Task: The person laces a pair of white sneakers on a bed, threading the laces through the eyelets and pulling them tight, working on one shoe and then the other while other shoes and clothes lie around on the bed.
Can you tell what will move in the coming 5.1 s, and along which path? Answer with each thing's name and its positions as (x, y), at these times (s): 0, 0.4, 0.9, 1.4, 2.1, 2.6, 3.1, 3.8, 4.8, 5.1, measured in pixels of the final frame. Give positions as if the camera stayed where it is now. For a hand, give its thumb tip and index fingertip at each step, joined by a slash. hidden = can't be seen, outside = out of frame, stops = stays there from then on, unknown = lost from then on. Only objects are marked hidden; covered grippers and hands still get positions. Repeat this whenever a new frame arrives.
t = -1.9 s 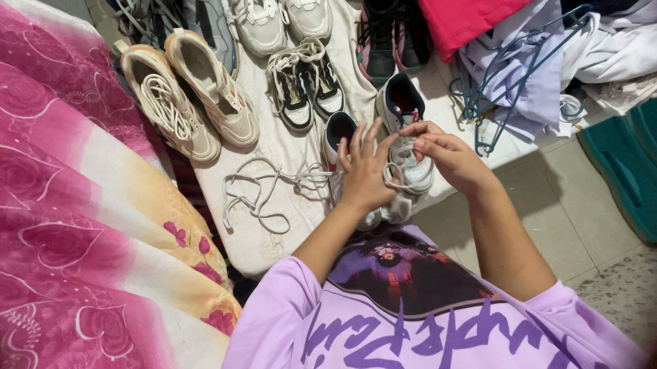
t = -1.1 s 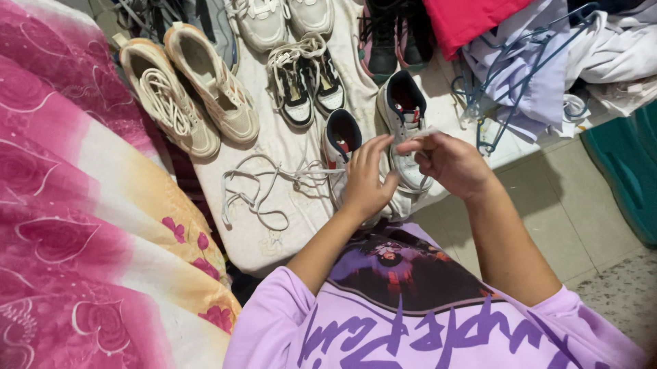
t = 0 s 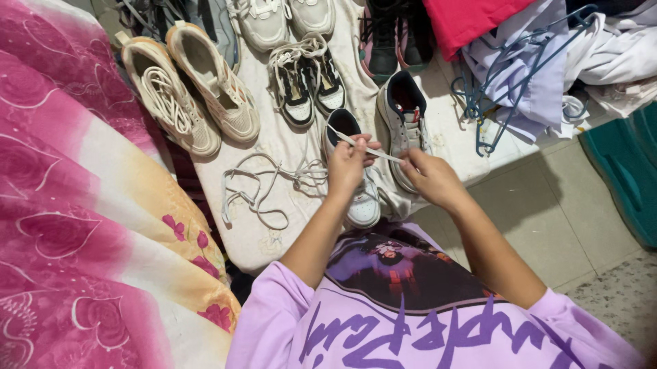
white sneaker with navy collar: (355, 174) (355, 174) (348, 181) (350, 188) (352, 190) (350, 184) (349, 176) (351, 173) stops
white shoelace: (378, 154) (371, 169) (365, 168) (356, 175) (353, 179) (344, 180) (341, 171) (335, 169) (344, 171) (353, 177)
left hand: (361, 138)/(368, 136) (379, 170)/(373, 166) (334, 168)/(340, 150) (351, 182)/(346, 159) (351, 185)/(340, 162) (331, 175)/(331, 172) (340, 169)/(327, 163) (309, 167)/(307, 159) (331, 171)/(331, 165) (346, 178)/(340, 167)
right hand: (402, 165)/(402, 160) (385, 176)/(382, 158) (378, 163)/(375, 159) (361, 161)/(360, 156) (352, 174)/(353, 170) (362, 190)/(346, 151) (367, 165)/(351, 150) (380, 130)/(355, 147) (361, 153)/(355, 145) (359, 180)/(362, 171)

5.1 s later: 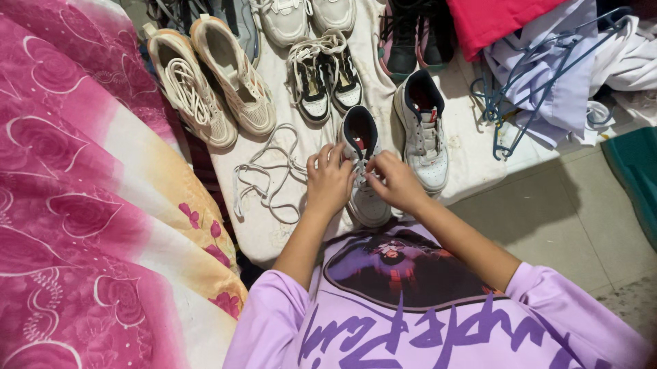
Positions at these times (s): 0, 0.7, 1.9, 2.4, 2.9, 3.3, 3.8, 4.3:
white shoelace: (361, 174) (387, 159) (378, 200) (366, 180) (374, 185) (357, 183) (369, 189) (368, 179)
left hand: (354, 175)/(348, 164) (362, 176)/(366, 170) (348, 178)/(355, 173) (363, 186)/(358, 185) (374, 192)/(372, 186) (330, 187)/(313, 165) (363, 198)/(362, 188) (366, 181)/(366, 173)
right hand: (367, 177)/(371, 169) (455, 106)/(441, 113) (436, 127)/(423, 140) (375, 192)/(372, 187) (383, 188)/(389, 190) (394, 184)/(398, 186) (379, 196)/(381, 194) (373, 178)/(373, 183)

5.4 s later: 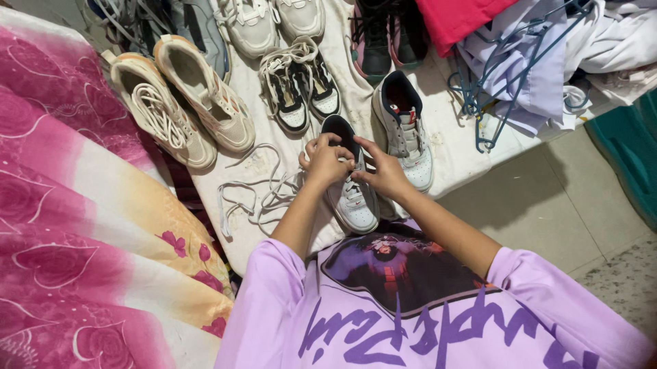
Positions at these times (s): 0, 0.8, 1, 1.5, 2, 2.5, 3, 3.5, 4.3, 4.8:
white sneaker with navy collar: (349, 179) (345, 176) (346, 175) (340, 174) (337, 175) (337, 171) (337, 171) (337, 171) (337, 171) (342, 166)
white shoelace: (349, 180) (352, 169) (355, 167) (374, 163) (365, 159) (349, 169) (345, 171) (347, 169) (372, 159) (383, 212)
left hand: (353, 167)/(352, 162) (345, 161)/(339, 134) (351, 179)/(343, 137) (349, 180)/(332, 146) (346, 184)/(335, 150) (335, 167)/(325, 166) (325, 167)/(321, 170) (331, 158)/(327, 161) (374, 179)/(371, 157) (375, 208)/(384, 193)
right hand: (352, 178)/(356, 138) (357, 164)/(362, 162) (368, 154)/(368, 153) (455, 132)/(459, 128) (418, 142)/(416, 135) (367, 159)/(372, 152) (361, 161)/(363, 158) (359, 160)/(359, 158) (396, 145)/(393, 157) (475, 116)/(453, 118)

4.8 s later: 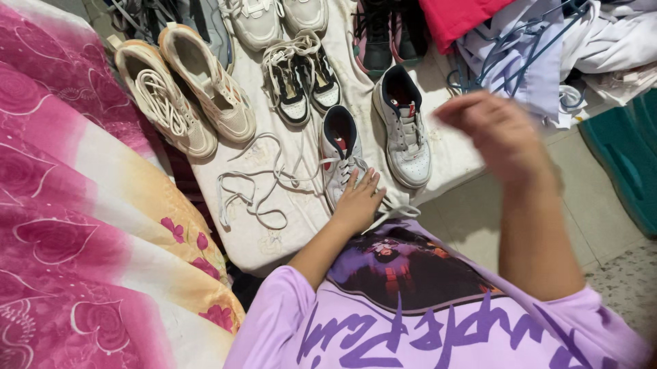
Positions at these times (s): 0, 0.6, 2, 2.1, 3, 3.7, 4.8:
white sneaker with navy collar: (346, 162) (339, 159) (341, 164) (341, 164) (347, 183) stops
white shoelace: (384, 210) (372, 173) (355, 162) (358, 162) (346, 173) stops
left hand: (376, 205)/(386, 191) (363, 186)/(371, 159) (369, 172)/(369, 169) (356, 177)/(357, 167) (343, 176)/(335, 156) (344, 180)/(336, 158) (327, 167)/(328, 161)
right hand: (483, 116)/(461, 118) (403, 143)/(397, 152) (359, 155)/(355, 154) (362, 149)/(357, 150) (349, 165)/(347, 161) (351, 170)/(348, 165) (358, 141)/(343, 153)

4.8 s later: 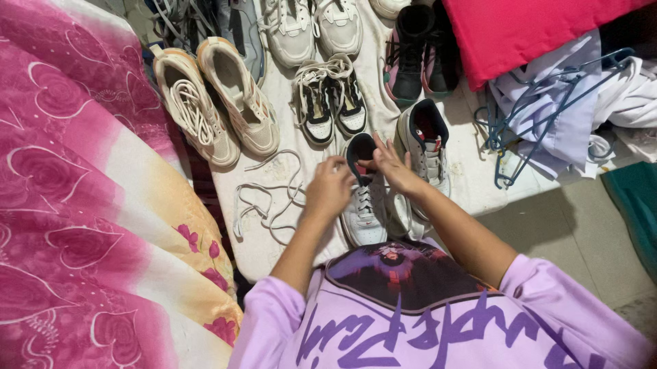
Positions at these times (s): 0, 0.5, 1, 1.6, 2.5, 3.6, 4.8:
white sneaker with navy collar: (364, 193) (361, 188) (361, 186) (361, 187) (362, 179) (360, 179) (364, 187)
white shoelace: (360, 187) (353, 185) (339, 177) (349, 176) (364, 184) (363, 184) (362, 179)
left hand: (346, 177)/(347, 171) (339, 169)/(326, 156) (300, 133)/(297, 136) (334, 164)/(331, 162) (359, 183)/(364, 176) (323, 193)/(319, 192) (360, 159)/(358, 157)
right hand: (378, 154)/(361, 165) (372, 151)/(359, 161) (364, 159)/(359, 158) (365, 155)/(356, 156) (369, 178)/(367, 185) (414, 178)/(417, 176) (362, 181)/(370, 152)

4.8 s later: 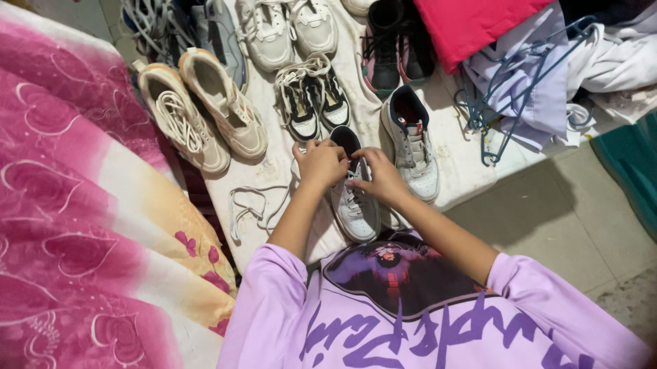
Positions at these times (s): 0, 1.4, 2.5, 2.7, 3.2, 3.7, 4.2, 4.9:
left hand: (346, 163)/(344, 161) (359, 185)/(353, 171) (357, 180)/(337, 142) (353, 194)/(336, 149) (354, 189)/(349, 164) (345, 184)/(342, 169) (345, 184)/(341, 180) (353, 181)/(348, 167)
right hand: (350, 184)/(355, 155) (367, 171)/(372, 167) (357, 169)/(366, 167) (379, 177)/(386, 178) (380, 171)/(389, 157) (358, 171)/(364, 169) (359, 176)/(353, 158) (366, 170)/(372, 169)

